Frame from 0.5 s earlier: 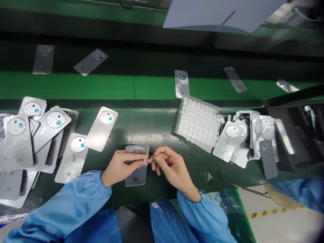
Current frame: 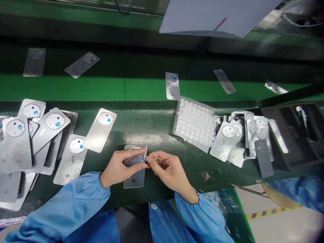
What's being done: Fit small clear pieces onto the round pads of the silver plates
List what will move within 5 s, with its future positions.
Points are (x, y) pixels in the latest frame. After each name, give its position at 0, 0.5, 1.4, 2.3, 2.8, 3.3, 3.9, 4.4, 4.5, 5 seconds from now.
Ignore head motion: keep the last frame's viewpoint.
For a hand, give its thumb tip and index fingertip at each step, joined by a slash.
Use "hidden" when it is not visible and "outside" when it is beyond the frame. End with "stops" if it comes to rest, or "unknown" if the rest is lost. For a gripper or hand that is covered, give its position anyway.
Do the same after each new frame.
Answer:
silver plate with round pad: (135, 167) (132, 167) (97, 81) hidden hidden hidden hidden hidden hidden hidden
small clear round piece: (146, 158) (139, 155) hidden hidden hidden hidden hidden hidden hidden hidden
translucent white liner sheet: (195, 124) (195, 124) (195, 124) (194, 124) (153, 135) stops
clear plastic grid tray: (194, 125) (194, 125) (194, 125) (194, 125) (194, 125) (189, 116) (194, 116) (205, 113) (200, 114) (188, 124)
left hand: (146, 165)/(147, 151) (141, 161)/(127, 129) (94, 60)/(74, 48) (176, 130)/(163, 133) (140, 148)/(128, 152) (144, 142)/(143, 134) (151, 144)/(153, 136) (150, 145)/(150, 133) (151, 144)/(149, 128) (146, 138)/(143, 121)
right hand: (146, 159)/(146, 164) (141, 156)/(141, 160) (227, 150)/(204, 152) (209, 141)/(199, 138) (199, 136)/(190, 135) (209, 127)/(209, 133) (224, 128)/(218, 131) (251, 127)/(234, 132) (253, 129)/(236, 132) (238, 131)/(229, 128)

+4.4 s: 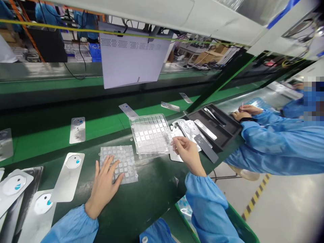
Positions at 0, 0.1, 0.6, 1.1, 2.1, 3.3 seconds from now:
translucent white liner sheet: (119, 164) (119, 164) (119, 164) (119, 165) (125, 156) (139, 162)
clear plastic grid tray: (151, 134) (147, 136) (136, 147) (148, 142) (216, 221) hidden
left hand: (121, 173)/(119, 162) (121, 172)/(117, 158) (115, 168)/(110, 154) (119, 157)/(121, 151) (134, 167)/(135, 167) (114, 160)/(106, 143)
right hand: (173, 137)/(172, 141) (172, 139)/(171, 142) (156, 145)/(155, 143) (171, 151)/(170, 151) (233, 216)/(239, 233) (146, 157)/(138, 158)

